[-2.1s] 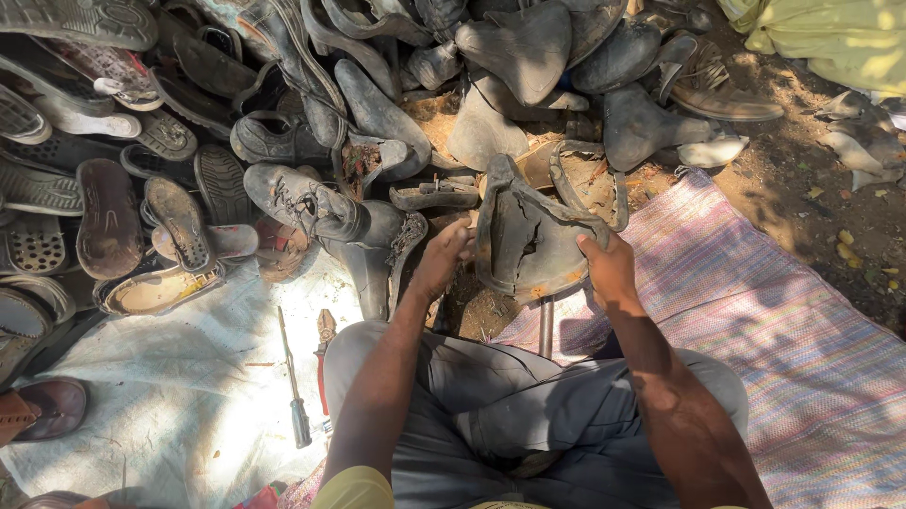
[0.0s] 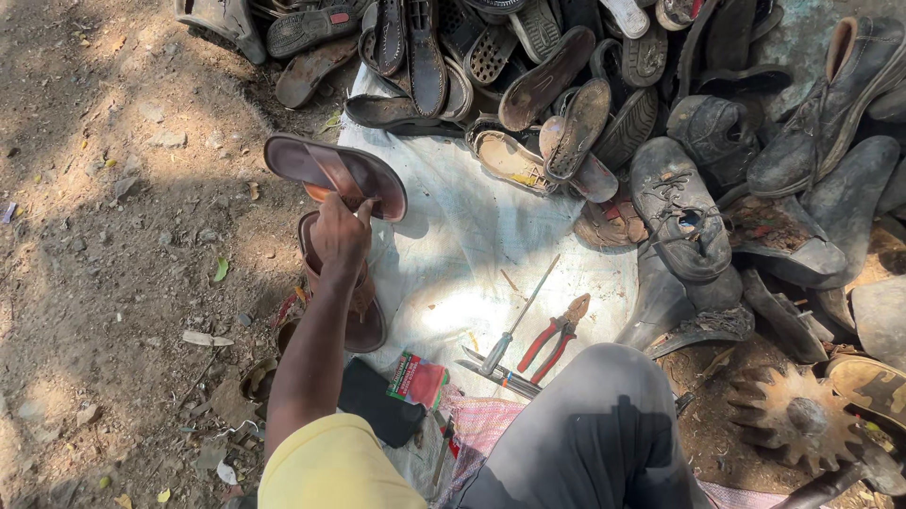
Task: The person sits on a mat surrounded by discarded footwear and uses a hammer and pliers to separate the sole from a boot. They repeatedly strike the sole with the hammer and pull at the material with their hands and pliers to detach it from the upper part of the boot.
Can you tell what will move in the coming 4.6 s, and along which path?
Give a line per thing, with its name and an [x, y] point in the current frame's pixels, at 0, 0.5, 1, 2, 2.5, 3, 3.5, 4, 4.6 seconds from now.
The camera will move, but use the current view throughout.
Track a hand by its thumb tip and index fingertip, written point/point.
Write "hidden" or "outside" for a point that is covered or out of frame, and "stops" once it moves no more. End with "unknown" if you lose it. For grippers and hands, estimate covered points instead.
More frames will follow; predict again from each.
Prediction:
brown leather sandal: [337, 175] [339, 223] hidden hidden hidden hidden hidden hidden hidden
brown leather sandal: [351, 294] [311, 289] hidden hidden hidden hidden hidden hidden hidden
hammer with dark handle: [842, 478] [842, 478] [842, 478] [842, 478] [842, 478] [842, 478] outside outside outside
black bicycle saddle with white foam padding: [679, 304] [679, 304] [679, 304] [708, 349] [825, 375] [808, 452] [797, 420] [813, 412] [810, 405]
left hand: [371, 203]/[342, 205] [368, 242]/[338, 242] unknown

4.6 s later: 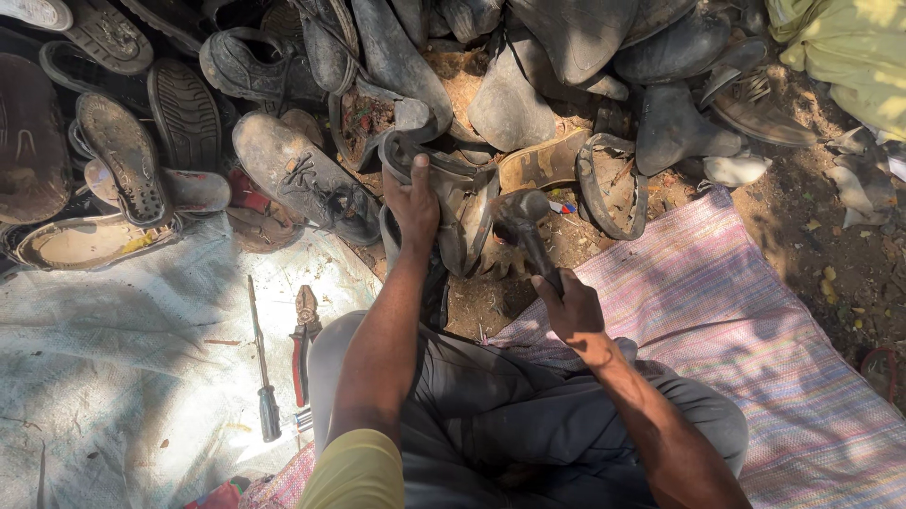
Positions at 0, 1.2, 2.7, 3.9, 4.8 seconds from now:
hammer with dark handle: [538, 254] [547, 253] [542, 245] [516, 314] [519, 307]
black bicycle saddle with white foam padding: [450, 198] [451, 200] [449, 197] [458, 182] [464, 175]
left hand: [421, 160]/[412, 147] [425, 157]/[412, 141] [413, 153]/[404, 140] [449, 228]/[422, 196] [439, 221]/[424, 191]
right hand: [537, 280]/[548, 283] [558, 267]/[578, 268] [559, 263]/[572, 267] [518, 317]/[506, 335] [522, 320]/[509, 334]

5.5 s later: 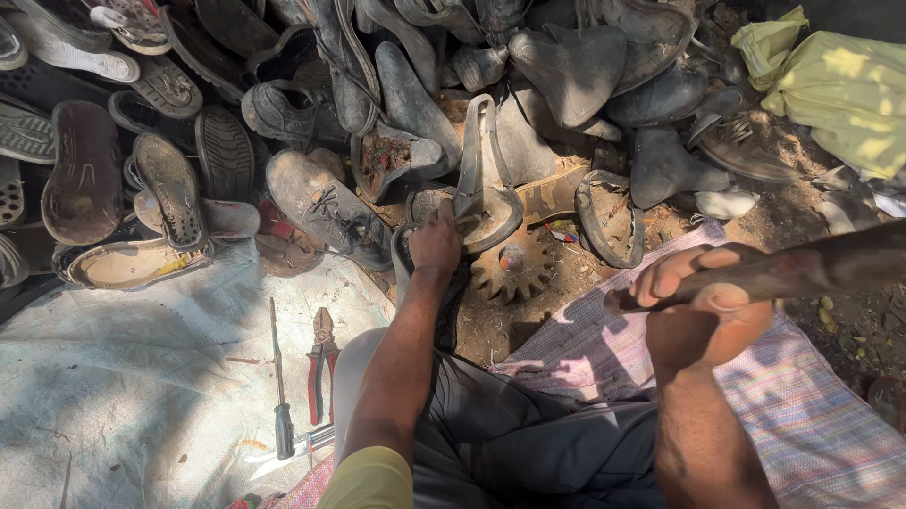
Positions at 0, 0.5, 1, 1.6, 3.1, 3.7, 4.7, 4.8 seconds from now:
hammer with dark handle: [807, 269] [538, 273] [775, 253] [820, 252] [528, 283] [639, 229] [523, 288] [526, 289]
left hand: [450, 224]/[446, 212] [452, 223]/[448, 201] [457, 230]/[452, 199] [453, 226]/[452, 197] [481, 221]/[461, 186] [463, 213]/[449, 198] [465, 185]/[464, 177] [463, 191]/[462, 173]
right hand: [713, 301]/[685, 273] [539, 298]/[540, 322] [631, 269]/[621, 251] [818, 284]/[745, 251] [522, 302]/[527, 328] [612, 297]/[601, 307] [521, 305]/[529, 333] [523, 304]/[529, 329]

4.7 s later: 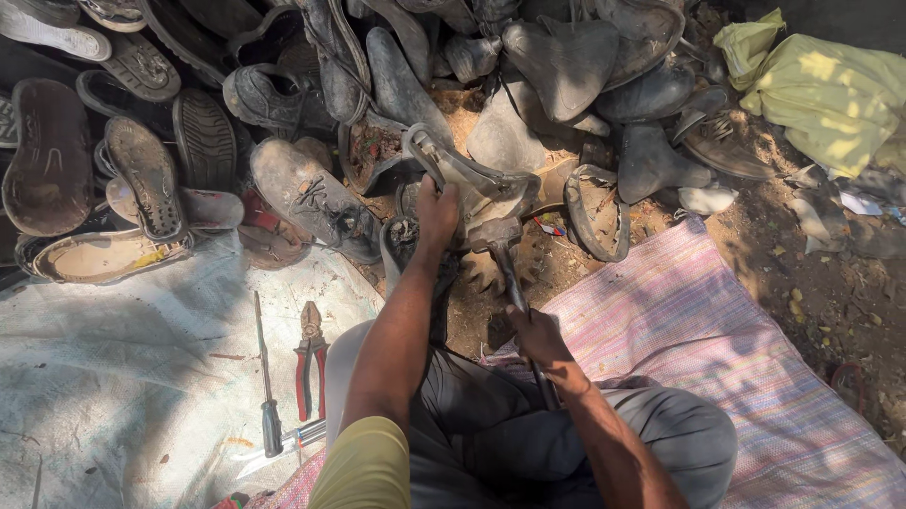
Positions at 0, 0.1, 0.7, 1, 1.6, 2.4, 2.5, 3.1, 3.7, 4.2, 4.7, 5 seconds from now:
hammer with dark handle: [512, 290] [516, 291] [813, 273] [515, 300] [776, 310] [717, 281] [523, 281] [751, 229] [566, 301] [540, 283] stops
black bicycle saddle with white foam padding: [478, 189] [479, 189] [476, 189] [473, 196] [474, 190] [478, 189] [476, 190] [474, 189] [463, 185] [470, 194] [462, 188] [452, 196]
left hand: [455, 184]/[454, 176] [452, 191]/[452, 173] [456, 189]/[448, 166] [452, 189]/[457, 178] [456, 193]/[451, 169] [463, 192]/[456, 171] [460, 193]/[457, 174] [456, 190]/[452, 169] [441, 181]/[436, 167] [444, 173]/[446, 176] [439, 173]/[434, 167] [417, 169]/[415, 162]
right hand: [511, 308]/[519, 335] [513, 307]/[518, 331] [749, 291]/[736, 256] [515, 306]/[523, 328] [628, 277]/[622, 270] [598, 300]/[589, 296] [543, 307]/[546, 317] [838, 325]/[765, 270] [565, 310]/[557, 332] [499, 266]/[494, 250] [475, 244]/[477, 241] [479, 249]/[479, 247]

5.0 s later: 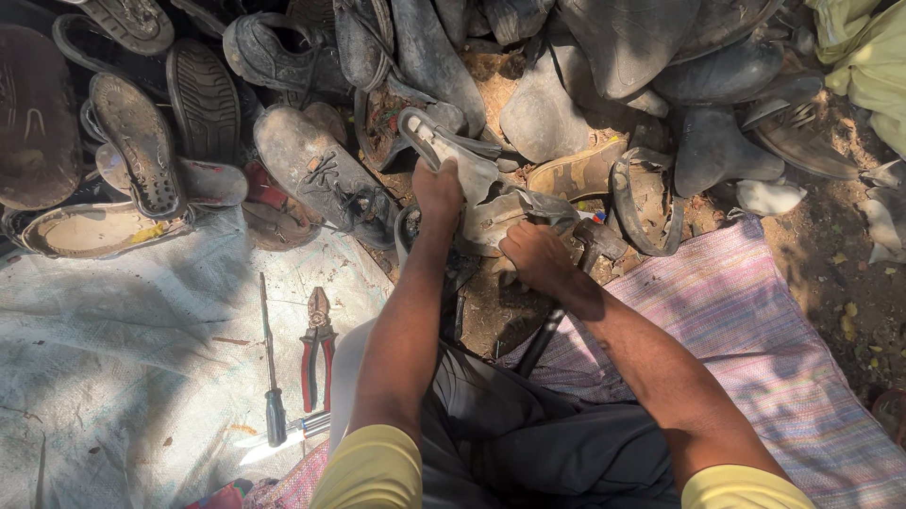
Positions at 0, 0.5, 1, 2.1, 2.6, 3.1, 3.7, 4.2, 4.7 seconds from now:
black bicycle saddle with white foam padding: [487, 192] [498, 190] [522, 198] [532, 237] [542, 258] [527, 263] [531, 251] [515, 243] [489, 238]
left hand: [452, 159]/[450, 150] [467, 160]/[453, 160] [501, 189]/[481, 196] [497, 196]/[491, 203] [524, 208]/[510, 212] [519, 211]/[513, 218] [513, 227]/[515, 237] [534, 224]/[507, 188] [553, 243]/[529, 221]
right hand: [511, 254]/[511, 251] [502, 256]/[503, 251] [497, 263]/[498, 255] [568, 260]/[574, 263] [615, 262]/[653, 231] [598, 263]/[566, 259] [586, 242]/[598, 228] [554, 237]/[561, 233] [559, 250]/[566, 239]

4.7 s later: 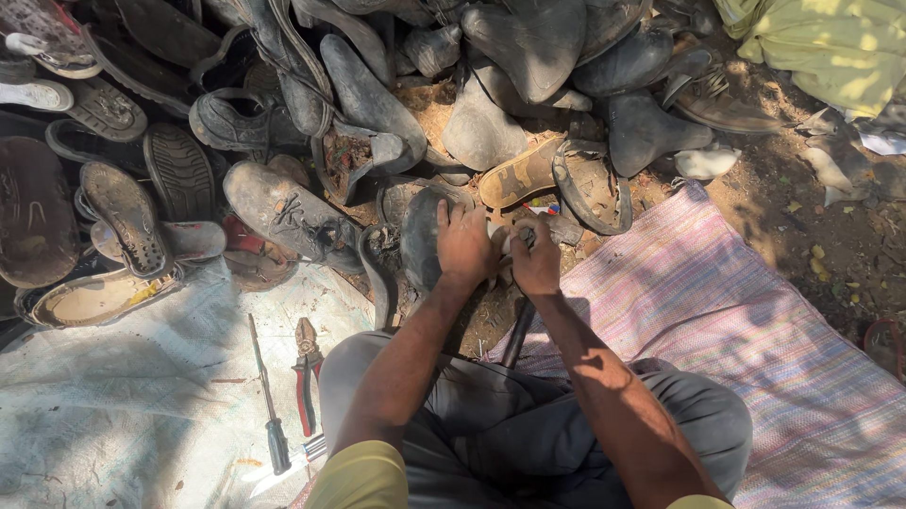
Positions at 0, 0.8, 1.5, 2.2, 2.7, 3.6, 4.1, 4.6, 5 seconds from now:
black bicycle saddle with white foam padding: [450, 240] [441, 232] [439, 231] [435, 221] [436, 261] [401, 200] [395, 230] [367, 220] [373, 220]
dark plastic saddle shell piece: hidden [491, 276] [495, 291] [500, 257] [493, 306] [509, 403] [499, 260] [79, 239] outside
left hand: [508, 231]/[483, 217] [509, 231]/[495, 229] [508, 270]/[488, 237] [496, 217]/[470, 208] [474, 255]/[457, 242] [394, 151]/[374, 149] [379, 216]/[370, 226] [330, 211]/[323, 218] [350, 213]/[346, 217]
right hand: [516, 237]/[521, 225] [521, 286]/[515, 278] [512, 277]/[550, 253] [521, 260]/[549, 227] [499, 325]/[501, 278] [529, 343]/[539, 337] [522, 236]/[519, 237] [174, 274]/[158, 228] [353, 271]/[340, 230]

